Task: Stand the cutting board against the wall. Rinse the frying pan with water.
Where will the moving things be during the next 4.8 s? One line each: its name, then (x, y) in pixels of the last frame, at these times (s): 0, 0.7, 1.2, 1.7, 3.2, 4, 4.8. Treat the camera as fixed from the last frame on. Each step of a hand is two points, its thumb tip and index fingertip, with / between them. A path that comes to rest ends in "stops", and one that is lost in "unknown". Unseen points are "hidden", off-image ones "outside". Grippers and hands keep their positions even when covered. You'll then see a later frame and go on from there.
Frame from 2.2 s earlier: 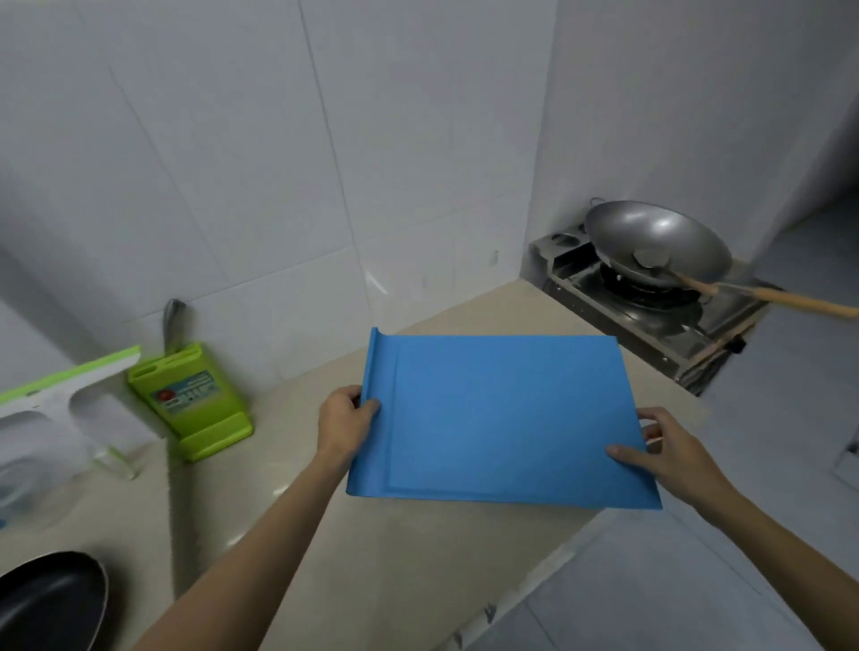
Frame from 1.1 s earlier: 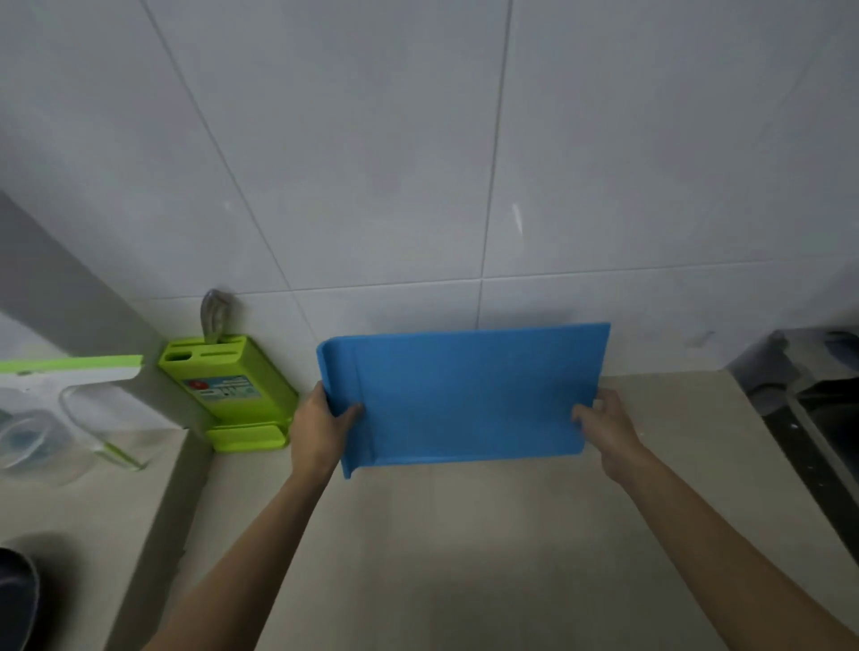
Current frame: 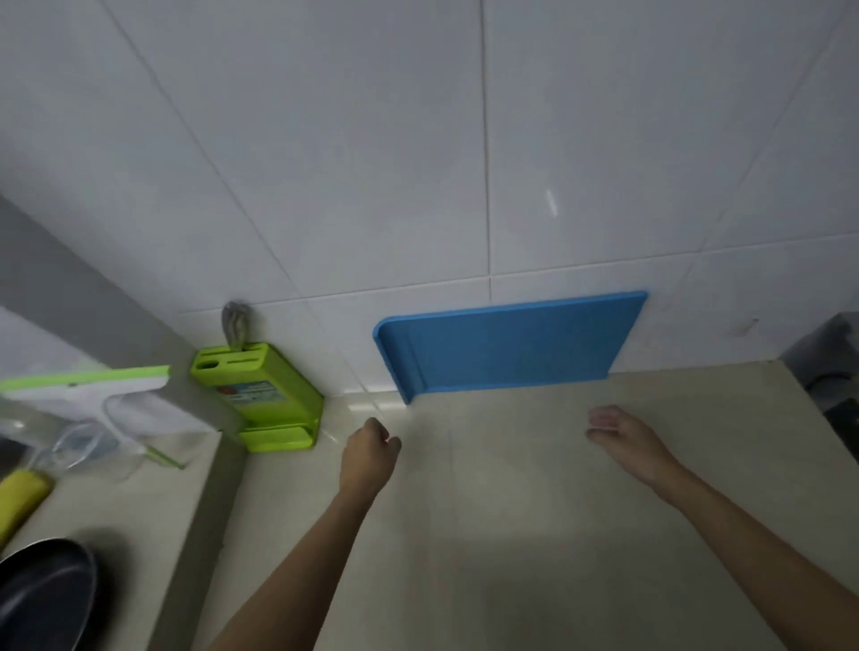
black frying pan: (43, 599) (43, 599) (43, 599) (51, 618) outside outside outside
left hand: (394, 441)/(384, 440) outside outside outside outside outside outside
right hand: (588, 435)/(587, 419) (319, 642)/(314, 625) outside outside outside outside outside

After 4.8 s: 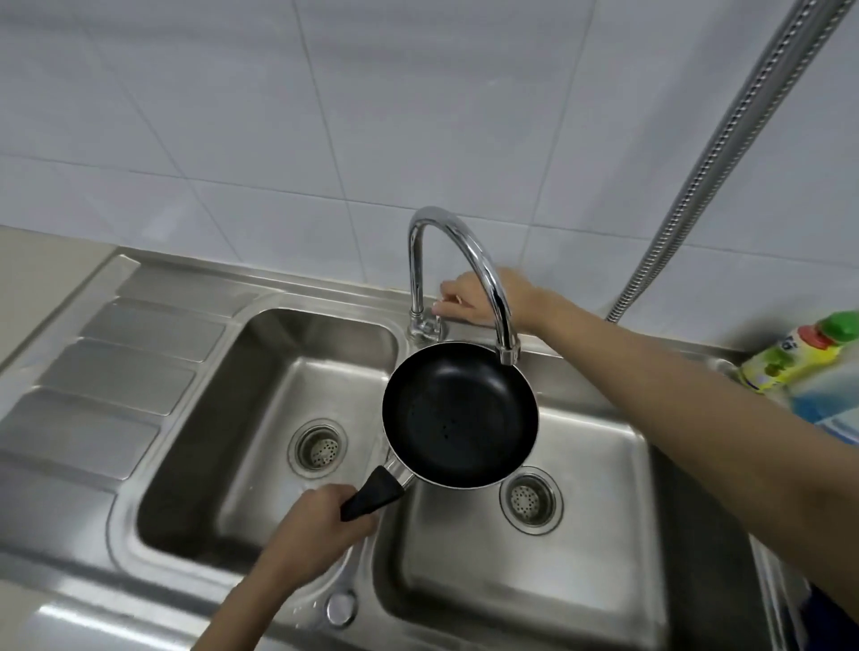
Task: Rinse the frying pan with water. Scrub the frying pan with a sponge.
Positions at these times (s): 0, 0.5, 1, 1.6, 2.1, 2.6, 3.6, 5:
black frying pan: (460, 415) (475, 425) (482, 429) (482, 428) (479, 432) (606, 458) (668, 486) (601, 525)
yellow sponge: (824, 493) (824, 493) (824, 493) (824, 493) (824, 493) (803, 470) (561, 448) (549, 435)
left hand: (371, 520)/(343, 528) (381, 539)/(360, 548) (386, 539)/(362, 545) (380, 537)/(354, 541) (382, 540)/(356, 553) (501, 552)/(483, 557) (558, 558)/(534, 578) (519, 583)/(498, 585)
right hand: (432, 306)/(461, 309) (436, 321)/(445, 329) (429, 338)/(451, 331) (433, 316)/(441, 320) (498, 324)/(508, 344) (802, 497)/(830, 492) (567, 484)/(561, 436) (555, 465)/(557, 427)

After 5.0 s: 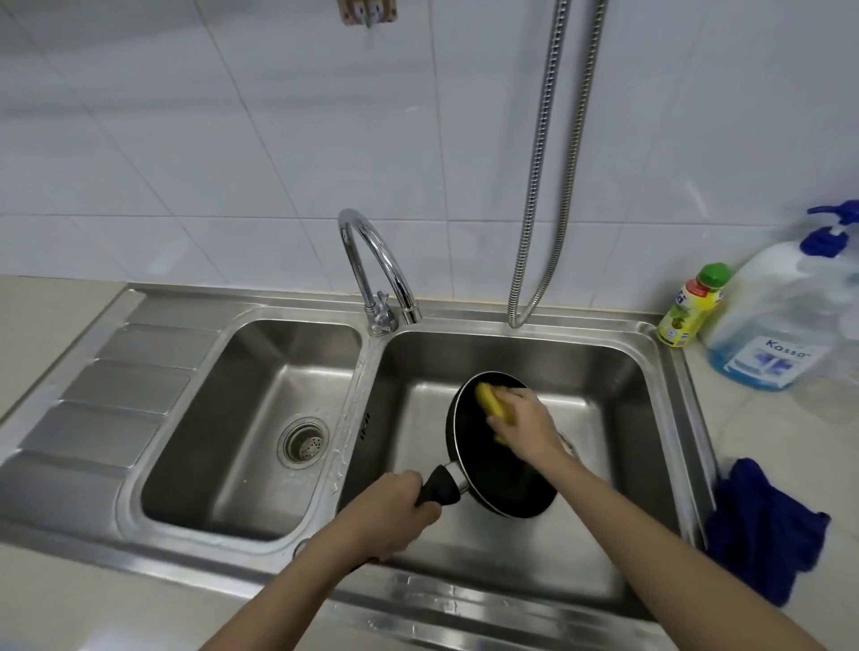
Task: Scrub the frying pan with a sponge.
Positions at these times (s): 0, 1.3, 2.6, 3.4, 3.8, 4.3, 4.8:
black frying pan: (499, 447) (487, 413) (461, 413) (463, 419) (480, 416) (498, 432) (510, 421)
yellow sponge: (493, 401) (502, 396) (479, 442) (479, 443) (484, 417) (520, 364) (455, 415)
left hand: (436, 502)/(421, 507) (426, 482)/(417, 491) (390, 485)/(385, 478) (415, 502)/(406, 485) (427, 491)/(433, 507) (439, 506)/(429, 527) (454, 483)/(444, 499)
right hand: (490, 421)/(493, 390) (502, 410)/(507, 389) (483, 455)/(476, 443) (486, 441)/(477, 430) (486, 433)/(483, 397) (523, 367)/(520, 347) (461, 426)/(446, 396)

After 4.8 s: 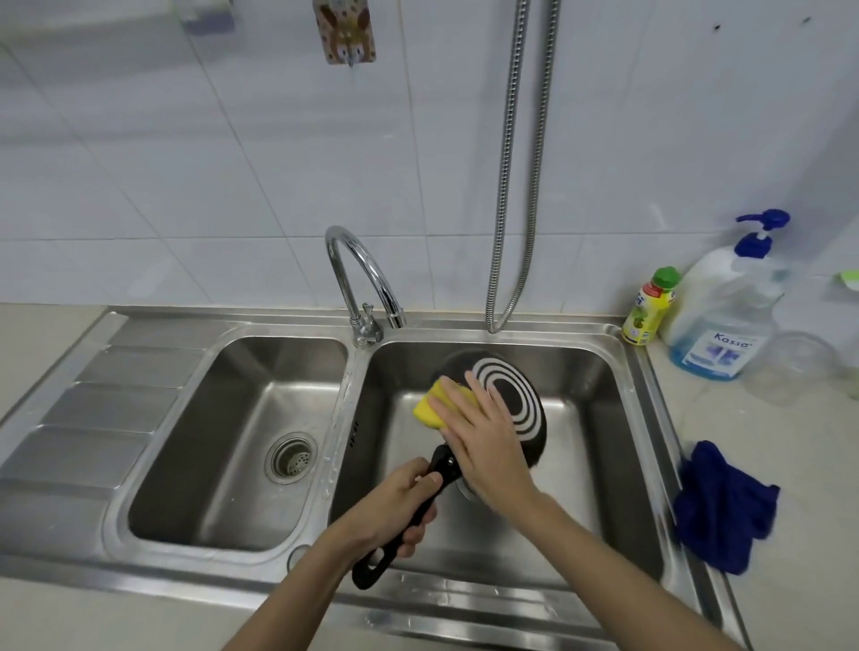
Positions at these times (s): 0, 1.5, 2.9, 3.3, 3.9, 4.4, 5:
black frying pan: (491, 413) (485, 422) (517, 432) (501, 420) (492, 400) (509, 402) (482, 413)
yellow sponge: (440, 404) (446, 417) (492, 402) (479, 477) (471, 447) (498, 389) (518, 385)
left hand: (442, 474)/(433, 490) (399, 489)/(384, 489) (439, 495)/(414, 508) (425, 486)/(401, 493) (437, 469)/(410, 481) (435, 494)/(436, 472) (428, 486)/(430, 503)
right hand: (446, 422)/(432, 395) (468, 443)/(459, 417) (507, 419)/(508, 395) (468, 465)/(460, 450) (470, 442)/(469, 441) (514, 392)/(510, 375) (528, 405)/(521, 374)

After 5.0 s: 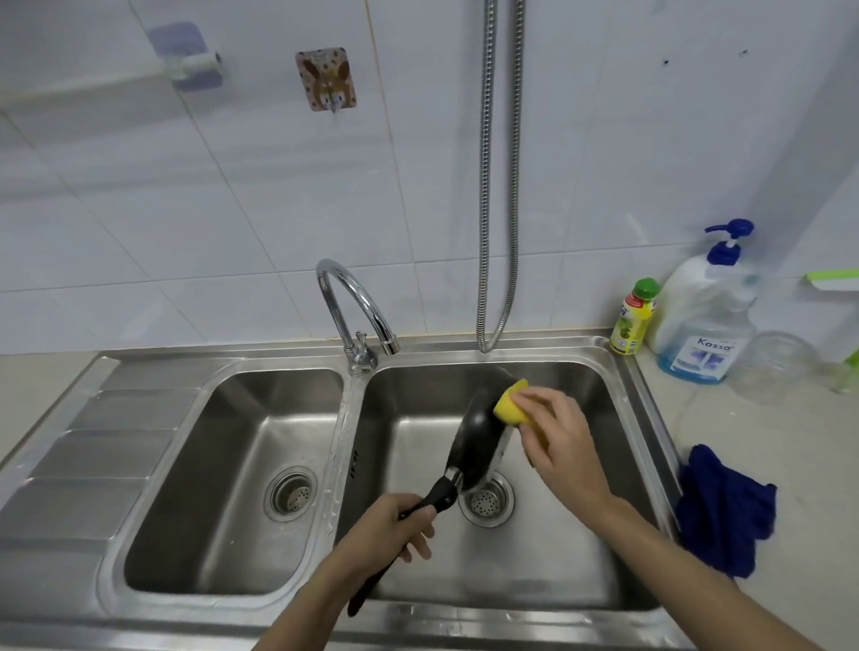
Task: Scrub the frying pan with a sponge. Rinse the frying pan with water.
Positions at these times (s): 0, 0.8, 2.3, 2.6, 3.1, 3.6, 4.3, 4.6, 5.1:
black frying pan: (481, 432) (487, 429) (403, 427) (407, 432) (404, 425) (414, 425) (402, 434) (413, 431) (415, 443)
yellow sponge: (513, 403) (499, 449) (676, 420) stops
left hand: (433, 511)/(436, 528) (442, 498)/(441, 519) (361, 512)/(345, 538) (362, 517)/(342, 545) (364, 515)/(345, 544) (377, 510)/(359, 544) (369, 535)/(350, 550) (384, 542)/(380, 530) (385, 518)/(385, 540)
right hand: (526, 421)/(516, 391) (493, 448)/(497, 416) (364, 335)/(377, 340) (353, 348)/(363, 348) (350, 356)/(366, 358) (433, 439)/(442, 427) (459, 479)/(456, 464) (453, 441)/(461, 406) (419, 405)/(434, 387)

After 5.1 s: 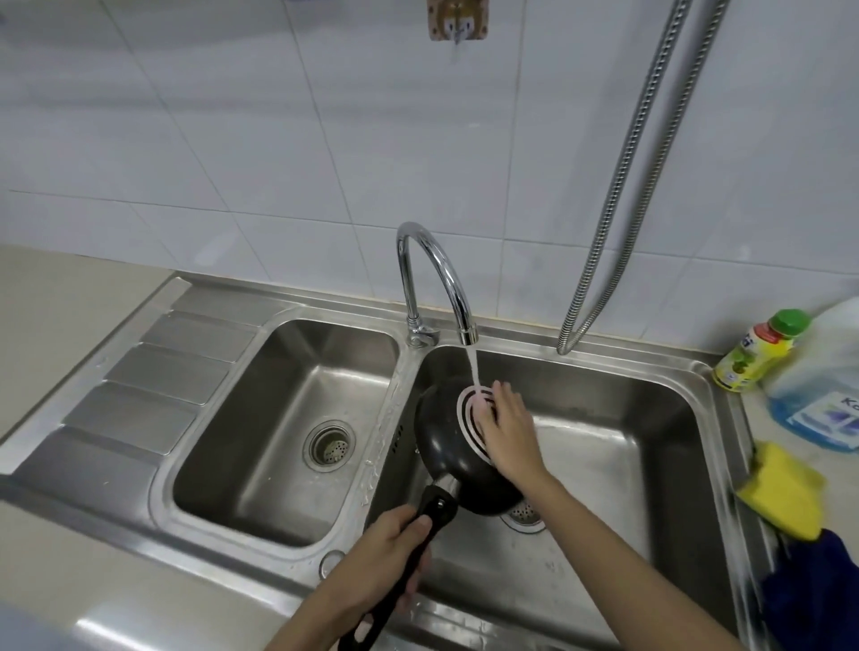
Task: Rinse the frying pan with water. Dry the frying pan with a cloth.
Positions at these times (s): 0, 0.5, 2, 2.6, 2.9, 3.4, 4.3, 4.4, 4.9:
black frying pan: (472, 446) (495, 450) (501, 450) (582, 495) (614, 512) (619, 500) (555, 471) (563, 482) (545, 471)
dark blue cloth: (813, 593) (813, 593) (813, 593) outside outside (596, 526) (548, 515) (541, 505) (557, 501)
left hand: (429, 519)/(425, 542) (453, 516)/(450, 533) (411, 523)/(405, 506) (494, 565)/(478, 552) (526, 576)/(508, 574) (515, 565)/(502, 562) (483, 537)/(466, 536) (481, 540)/(465, 535) (472, 536)/(456, 541)
right hand: (480, 400)/(497, 381) (485, 425)/(485, 396) (597, 448)/(596, 433) (763, 629)/(849, 606) (771, 646)/(858, 628) (555, 517)/(565, 450) (518, 508)/(533, 461) (516, 507)/(522, 447) (553, 486)/(559, 458)

